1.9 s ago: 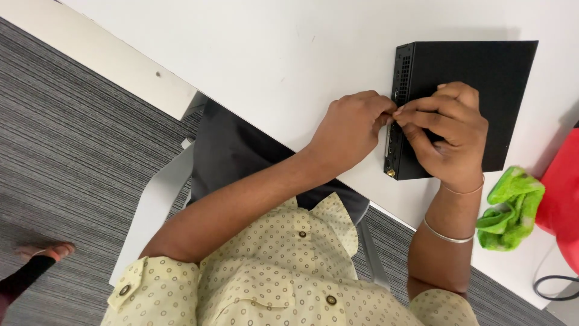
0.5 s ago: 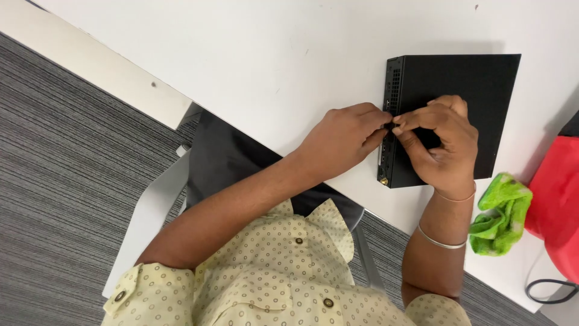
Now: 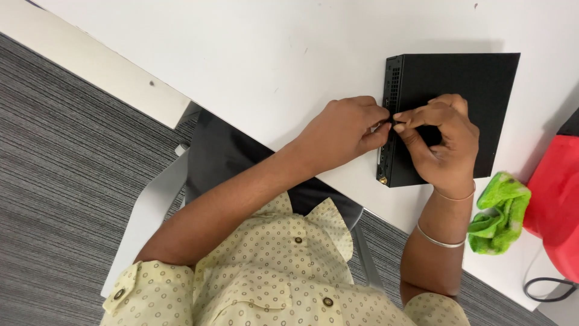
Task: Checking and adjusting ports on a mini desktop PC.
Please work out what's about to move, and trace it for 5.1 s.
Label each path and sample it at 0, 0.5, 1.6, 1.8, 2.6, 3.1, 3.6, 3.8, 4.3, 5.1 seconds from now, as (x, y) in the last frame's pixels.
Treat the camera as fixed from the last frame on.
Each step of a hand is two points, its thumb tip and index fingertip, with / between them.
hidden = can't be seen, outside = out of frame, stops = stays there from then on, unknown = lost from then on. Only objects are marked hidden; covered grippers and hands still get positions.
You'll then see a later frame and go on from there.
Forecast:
left hand: (388, 130)/(385, 123) (389, 134)/(387, 124) (386, 128)/(386, 124) (381, 127)/(380, 124) (380, 128)/(385, 121) (387, 121)/(380, 121) (374, 141)/(385, 126) (378, 137)/(390, 129) (378, 131)/(374, 134) (373, 138)/(377, 124)
right hand: (395, 119)/(408, 123) (396, 122)/(415, 126) (456, 114)/(532, 89) (457, 107)/(532, 85) (380, 139)/(428, 77) (381, 144)/(411, 88) (380, 140)/(414, 87) (380, 141)/(413, 88) (377, 139)/(411, 88) (387, 148)/(409, 123)

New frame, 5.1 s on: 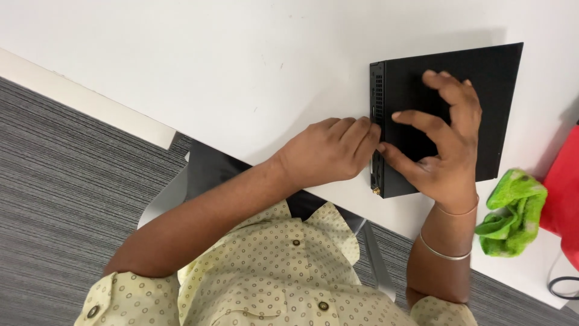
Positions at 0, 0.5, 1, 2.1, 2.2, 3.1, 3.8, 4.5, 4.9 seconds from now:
black mini desktop PC: (443, 121) (443, 121) (443, 121) (447, 111) (445, 111) (435, 125) (424, 117) (415, 134) (427, 139)
left hand: (364, 138)/(366, 123) (363, 140)/(369, 124) (371, 135)/(374, 121) (368, 140)/(377, 111) (365, 143)/(384, 81) (361, 124)/(400, 47) (381, 142)/(409, 106) (432, 134)/(415, 72) (455, 137)/(436, 72)
right hand: (381, 147)/(399, 118) (381, 138)/(389, 134) (378, 132)/(387, 131) (381, 135)/(391, 136) (378, 141)/(388, 142) (472, 132)/(515, 111) (445, 107)/(477, 75) (424, 92)/(394, 86) (445, 87)/(398, 86)

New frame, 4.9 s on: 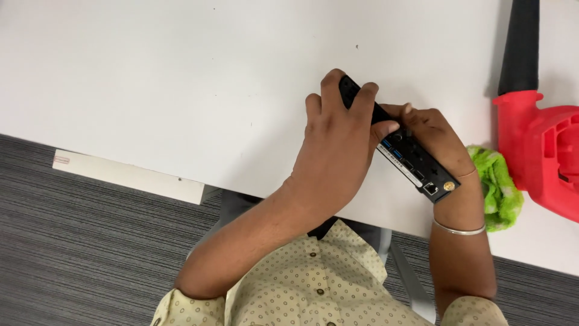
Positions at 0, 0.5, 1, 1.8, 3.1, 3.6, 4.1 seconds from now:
black mini desktop PC: (399, 143) (416, 123) (422, 115) (423, 113) (424, 112) (420, 109) (398, 91)
left hand: (395, 124)/(368, 87) (426, 98)/(392, 73) (429, 127)/(415, 72) (417, 87)/(423, 81) (428, 80)/(437, 74) (430, 77)/(440, 72) (424, 66)/(421, 62)
right hand: (404, 103)/(375, 115) (424, 150)/(462, 93) (460, 92)/(445, 71) (442, 75)/(435, 62) unknown

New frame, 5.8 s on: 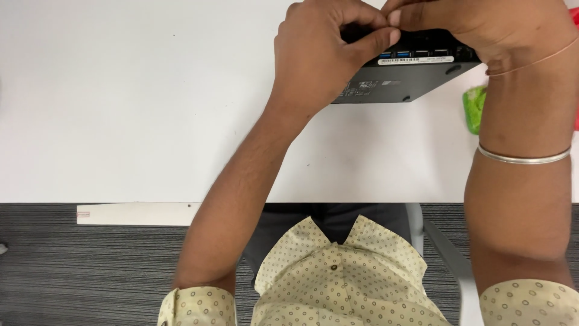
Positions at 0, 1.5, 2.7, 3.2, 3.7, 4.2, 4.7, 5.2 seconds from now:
left hand: (396, 33)/(389, 28) (385, 27)/(390, 22) (399, 23)/(396, 18) (385, 22)/(393, 19) (403, 20)/(401, 18) (396, 22)/(396, 32) (389, 22)/(401, 14) (401, 10)/(390, 1)
right hand: (402, 10)/(401, 5) (440, 19)/(432, 9) (429, 22)/(401, 6) (434, 27)/(403, 19) (439, 26)/(402, 13) (432, 22)/(409, 11) (437, 19)/(420, 20) (438, 14)/(419, 19)

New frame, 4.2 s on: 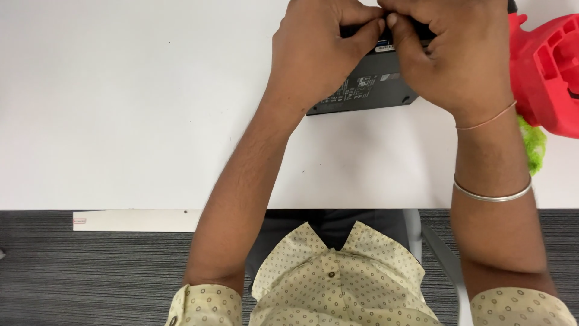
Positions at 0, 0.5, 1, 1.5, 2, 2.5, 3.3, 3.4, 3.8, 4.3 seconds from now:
left hand: (379, 26)/(380, 35) (373, 26)/(383, 19) (383, 15)/(373, 7) (356, 14)/(372, 14) (389, 18)/(371, 22) (394, 23)/(371, 27) (379, 21)/(377, 21) (388, 26)/(376, 21) (377, 27)/(381, 22) (390, 23)/(381, 24)
right hand: (412, 25)/(390, 16) (417, 24)/(400, 24) (418, 19)/(400, 23) (418, 20)/(399, 25) (418, 17)/(396, 24) (415, 15)/(396, 24) (412, 15)/(399, 24) (415, 21)/(395, 18) (411, 16)/(392, 19) (412, 13)/(393, 16)

